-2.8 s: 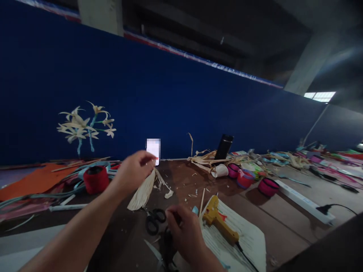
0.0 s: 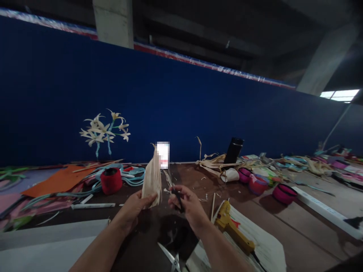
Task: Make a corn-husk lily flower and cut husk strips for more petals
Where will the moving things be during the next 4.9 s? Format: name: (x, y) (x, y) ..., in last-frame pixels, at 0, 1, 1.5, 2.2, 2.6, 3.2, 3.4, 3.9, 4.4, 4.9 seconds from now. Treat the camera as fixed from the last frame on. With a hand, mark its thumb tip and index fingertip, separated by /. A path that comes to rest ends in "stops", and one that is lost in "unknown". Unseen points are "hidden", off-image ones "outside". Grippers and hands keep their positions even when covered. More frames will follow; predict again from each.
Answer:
pale dried corn husk: (152, 180) (147, 174) (148, 175) (148, 175) (149, 176) (141, 175) stops
small black-handled scissors: (176, 196) (171, 207) (170, 205) (169, 206) (169, 206) (168, 207) stops
left hand: (158, 194)/(158, 193) (152, 188)/(151, 188) (153, 189)/(153, 189) (154, 190)/(154, 190) (155, 192)/(154, 193) (151, 188)/(149, 185) (150, 187)/(147, 183) stops
right hand: (170, 196)/(171, 190) (165, 210)/(164, 206) (164, 211)/(163, 206) (164, 212)/(162, 207) (164, 213)/(162, 207) (163, 214)/(162, 207) (162, 217)/(161, 211) (161, 218)/(161, 212) stops

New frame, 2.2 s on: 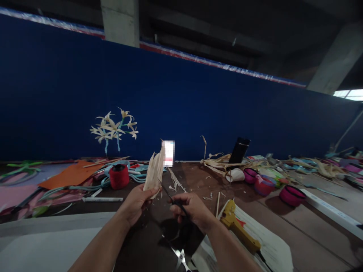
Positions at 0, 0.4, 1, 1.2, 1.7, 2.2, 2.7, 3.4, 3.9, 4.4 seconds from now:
pale dried corn husk: (155, 172) (155, 173) (149, 171) (148, 171) (147, 170) (147, 169) (147, 170) (146, 176) stops
left hand: (161, 187)/(160, 187) (161, 188)/(161, 189) (157, 185)/(155, 182) (157, 184)/(154, 179) (156, 183)/(153, 179) (157, 183)/(153, 178) (156, 183)/(153, 177) (160, 185)/(157, 182) (157, 182)/(155, 179) (158, 183)/(155, 182)
right hand: (171, 207)/(168, 203) (170, 208)/(168, 203) (170, 210)/(168, 203) (169, 212)/(167, 207) (167, 213)/(167, 208) (166, 214)/(165, 207) (166, 214)/(165, 206) (166, 212)/(165, 205) (167, 211)/(165, 205) (171, 209)/(168, 206)

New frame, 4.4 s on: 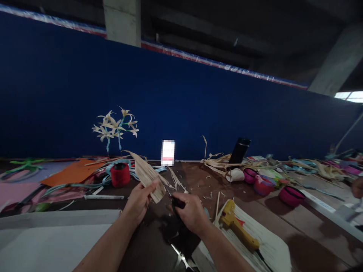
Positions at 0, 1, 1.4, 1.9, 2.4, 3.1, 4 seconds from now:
pale dried corn husk: (147, 177) (148, 179) (149, 180) (150, 180) (155, 182) (153, 182) (146, 183)
small black-handled scissors: (174, 199) (174, 201) (174, 201) (174, 201) (175, 201) (178, 201) (181, 210)
left hand: (159, 182)/(156, 181) (158, 182)/(155, 178) (160, 183)/(157, 181) (162, 184)/(159, 181) (166, 184)/(162, 183) (163, 185)/(159, 182) (154, 187)/(149, 187)
right hand: (172, 207)/(169, 204) (172, 207)/(169, 207) (171, 207)/(170, 206) (171, 207)/(170, 208) (172, 206)/(171, 204) (176, 208)/(178, 206) (192, 222)/(192, 212)

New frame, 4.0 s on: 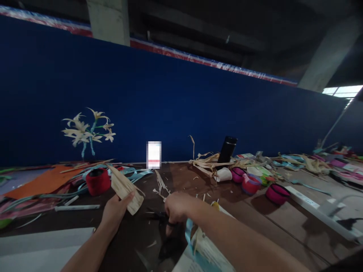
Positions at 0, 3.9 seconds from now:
small black-handled scissors: (161, 217) (175, 218)
right hand: (171, 229)/(172, 218) (209, 181)/(205, 189)

